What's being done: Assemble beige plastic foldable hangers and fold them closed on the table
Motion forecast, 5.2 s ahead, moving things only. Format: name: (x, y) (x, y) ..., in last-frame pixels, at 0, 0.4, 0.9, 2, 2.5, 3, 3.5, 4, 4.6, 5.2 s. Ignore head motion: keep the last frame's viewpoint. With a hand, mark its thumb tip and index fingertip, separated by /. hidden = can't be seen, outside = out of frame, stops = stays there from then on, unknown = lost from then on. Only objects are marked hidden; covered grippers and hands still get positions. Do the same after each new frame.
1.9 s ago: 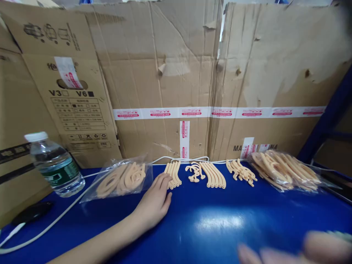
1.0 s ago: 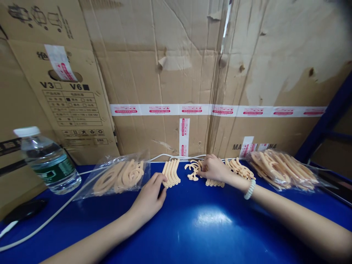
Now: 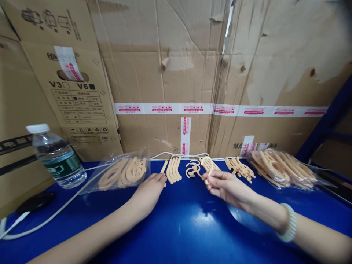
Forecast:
beige plastic hanger hook: (205, 164) (220, 182) (217, 187) (208, 186) (208, 185) (212, 187) (213, 188) (214, 188) (202, 181) (198, 177)
beige plastic hanger arm: (163, 169) (187, 177) (191, 183) (180, 204) (180, 202) (179, 195) (179, 191) (180, 190) (178, 188) (176, 186)
left hand: (160, 184)/(168, 186) (186, 202)/(198, 200) (197, 204)/(194, 201) (199, 209)/(193, 214) (200, 213)/(191, 213) (202, 211)/(190, 208) (201, 209)/(189, 204) (201, 210)/(189, 203) (200, 203)/(186, 195) (198, 199)/(184, 193)
right hand: (206, 180)/(204, 178) (209, 199)/(209, 196) (206, 204)/(205, 202) (203, 204)/(204, 206) (200, 209)/(204, 208) (201, 206)/(205, 209) (200, 207)/(204, 210) (200, 208)/(204, 210) (212, 179)/(207, 174) (212, 177)/(210, 181)

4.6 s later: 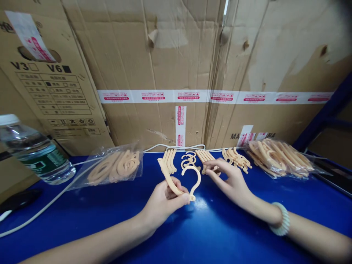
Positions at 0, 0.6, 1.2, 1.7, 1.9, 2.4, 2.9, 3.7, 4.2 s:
beige plastic hanger hook: (196, 175) (192, 171) (186, 175) (183, 181) (183, 188) (185, 189) (189, 184) (188, 166) (200, 180)
beige plastic hanger arm: (170, 183) (168, 180) (170, 182) (171, 185) (170, 186) (173, 187) (172, 188) (161, 177) (178, 207)
beige plastic hanger arm: (202, 158) (203, 159) (206, 169) (209, 169) (209, 173) (207, 183) (209, 184) (211, 194) (224, 204)
left hand: (194, 197)/(180, 190) (191, 194)/(178, 187) (193, 197)/(180, 188) (193, 201)/(181, 191) (191, 206)/(179, 190) (194, 210)/(181, 192) (194, 208)/(178, 194) (178, 182)/(167, 178) (168, 205)/(169, 211)
right hand: (207, 171)/(202, 166) (208, 169)/(205, 173) (221, 171)/(213, 172) (205, 185)/(209, 164) (200, 193)/(200, 184) (196, 204)/(196, 196) (195, 207)/(196, 202) (223, 195)/(225, 190) (236, 200)/(237, 203)

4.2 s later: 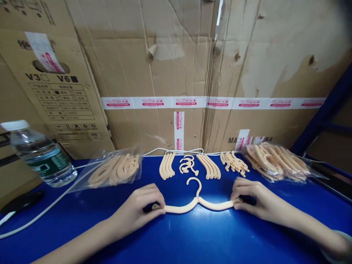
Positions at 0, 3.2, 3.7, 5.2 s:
beige plastic hanger hook: (197, 183) (193, 173) stops
beige plastic hanger arm: (175, 210) (175, 193) stops
beige plastic hanger arm: (219, 207) (214, 191) stops
beige plastic hanger hook: (189, 158) (189, 158) (187, 161) (203, 182)
beige plastic hanger arm: (162, 166) (162, 166) (162, 162) (171, 200)
left hand: (164, 208)/(165, 213) (155, 183)/(165, 183) (155, 178)/(163, 178) (196, 215)/(182, 212)
right hand: (231, 203)/(232, 206) (195, 150)/(193, 149) (182, 162)/(182, 160) (203, 206)/(203, 187)

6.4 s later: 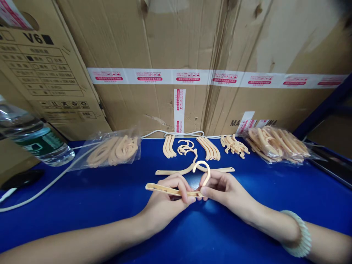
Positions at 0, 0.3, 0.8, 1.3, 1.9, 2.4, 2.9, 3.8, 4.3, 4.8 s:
beige plastic hanger hook: (206, 169) (206, 169) (211, 171) (207, 169) (192, 161) (191, 161) (186, 168) (190, 181) (196, 169) (195, 151)
beige plastic hanger arm: (171, 191) (171, 190) (170, 181) (171, 178) (167, 175) (167, 175) (165, 174) (173, 182) (171, 180) (164, 166)
beige plastic hanger arm: (206, 148) (206, 148) (206, 148) (206, 148) (203, 145) (212, 147) (201, 157) (217, 173) (214, 171) (210, 174)
left hand: (195, 197)/(185, 206) (196, 196)/(185, 204) (197, 194)/(185, 189) (200, 194)/(189, 187) (196, 185)/(190, 180) (196, 185)/(189, 179) (194, 187)/(189, 182) (198, 203)/(196, 199) (200, 197)/(194, 193) (175, 162)/(169, 164)
right hand: (199, 192)/(202, 189) (198, 191)/(201, 190) (197, 189)/(199, 189) (193, 192)/(194, 190) (210, 157)/(202, 157) (223, 153)/(216, 150) (210, 175)/(207, 159) (200, 195)/(202, 189) (197, 192)/(201, 188) (218, 176)/(217, 175)

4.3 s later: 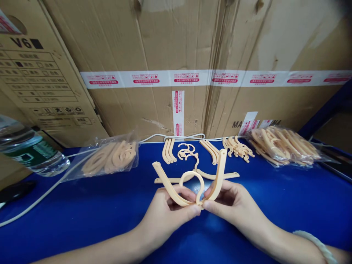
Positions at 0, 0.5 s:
beige plastic hanger hook: (198, 178) (197, 158)
beige plastic hanger arm: (171, 191) (163, 175)
left hand: (203, 211)/(197, 205) (175, 171)/(169, 172)
right hand: (201, 205)/(205, 199) (223, 185)/(222, 184)

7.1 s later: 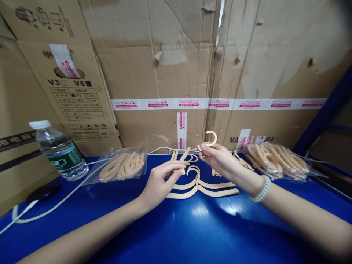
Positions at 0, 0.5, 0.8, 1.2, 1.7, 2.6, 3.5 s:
beige plastic hanger hook: (213, 138) (218, 175) (208, 178) (205, 179) (204, 178) (206, 181) (208, 183)
beige plastic hanger arm: (182, 160) (180, 171) (172, 184) (175, 190) stops
left hand: (180, 170)/(186, 170) (195, 189)/(190, 183) (197, 199)/(184, 200) (197, 205)/(189, 203) (197, 204)/(186, 205) (201, 208)/(186, 209) (200, 205)/(187, 205)
right hand: (200, 146)/(203, 146) (205, 185)/(205, 187) (200, 191)/(199, 196) (198, 193)/(197, 198) (197, 193)/(199, 198) (193, 201)/(201, 200) (195, 198)/(202, 200)

